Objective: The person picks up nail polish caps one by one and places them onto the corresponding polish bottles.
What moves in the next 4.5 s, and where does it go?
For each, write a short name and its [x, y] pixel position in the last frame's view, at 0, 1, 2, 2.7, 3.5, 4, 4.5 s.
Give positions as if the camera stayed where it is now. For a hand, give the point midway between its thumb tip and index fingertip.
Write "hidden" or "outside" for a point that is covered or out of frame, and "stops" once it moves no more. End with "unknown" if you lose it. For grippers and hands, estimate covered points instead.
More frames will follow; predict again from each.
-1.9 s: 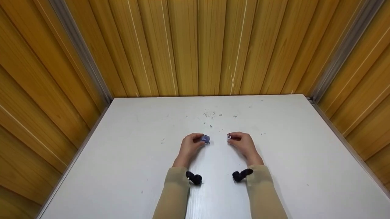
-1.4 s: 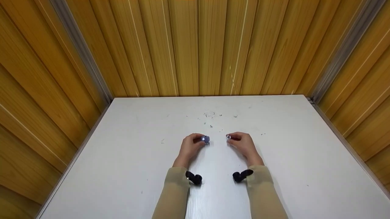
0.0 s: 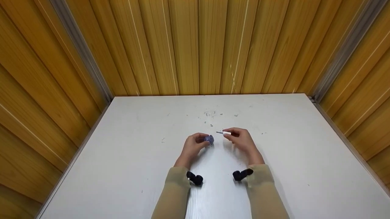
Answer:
white nail polish brush cap: [226, 133] [223, 133] [217, 137] stops
right hand: [227, 135] [223, 136] [219, 140] [220, 134] stops

